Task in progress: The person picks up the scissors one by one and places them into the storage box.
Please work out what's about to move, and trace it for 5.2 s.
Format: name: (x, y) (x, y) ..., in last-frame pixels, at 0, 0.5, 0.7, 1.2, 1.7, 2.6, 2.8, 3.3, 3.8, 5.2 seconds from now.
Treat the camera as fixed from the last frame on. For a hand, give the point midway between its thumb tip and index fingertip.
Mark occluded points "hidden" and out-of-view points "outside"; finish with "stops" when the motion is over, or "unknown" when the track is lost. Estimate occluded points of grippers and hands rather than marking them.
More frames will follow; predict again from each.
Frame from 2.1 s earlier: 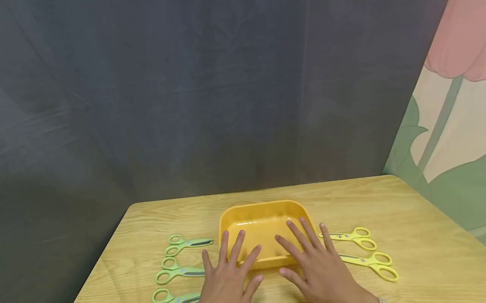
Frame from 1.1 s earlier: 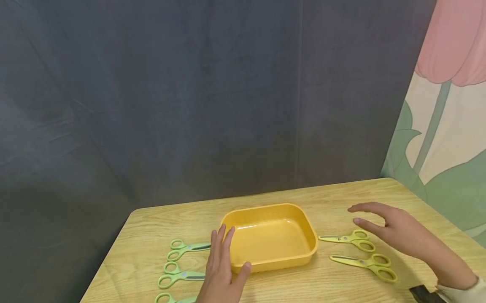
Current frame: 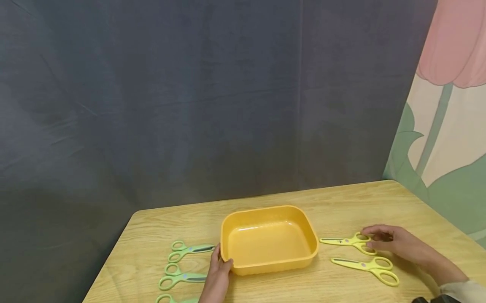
yellow scissors: (349, 242) (349, 242) (349, 242) (350, 241) (350, 237) (349, 237) (348, 236) (345, 234) (343, 228) (319, 213)
right hand: (369, 239) (368, 242) (368, 244) (368, 242) (367, 239) (365, 238) (364, 239) (362, 239) (361, 234) (338, 218)

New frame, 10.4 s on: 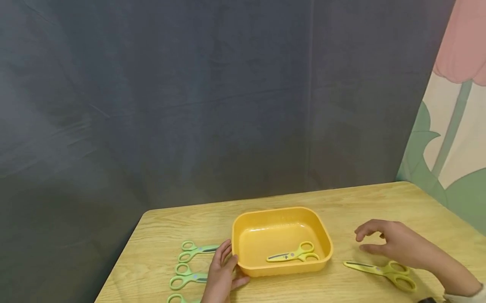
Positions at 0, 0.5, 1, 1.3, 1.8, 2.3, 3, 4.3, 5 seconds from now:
yellow scissors: (380, 270) (380, 270) (380, 270) (376, 269) (371, 263) (365, 253) (362, 246) (361, 243) (363, 230)

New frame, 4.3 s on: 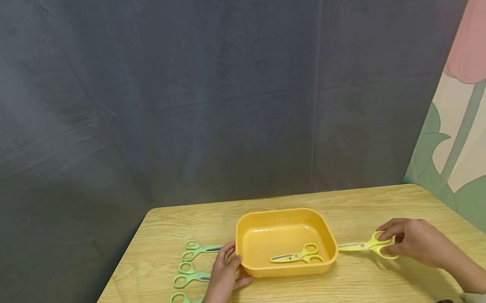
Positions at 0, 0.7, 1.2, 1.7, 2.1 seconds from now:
yellow scissors: (367, 246) (370, 232) (365, 225) (354, 219) hidden
right hand: (385, 248) (389, 239) (384, 232) (372, 225) unknown

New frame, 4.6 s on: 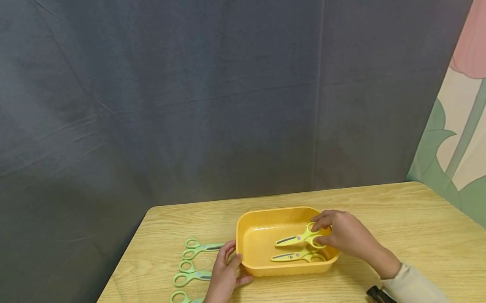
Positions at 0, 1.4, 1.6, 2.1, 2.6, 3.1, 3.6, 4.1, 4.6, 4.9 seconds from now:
right hand: (318, 238) (316, 245) (315, 241) (316, 234) (334, 224) stops

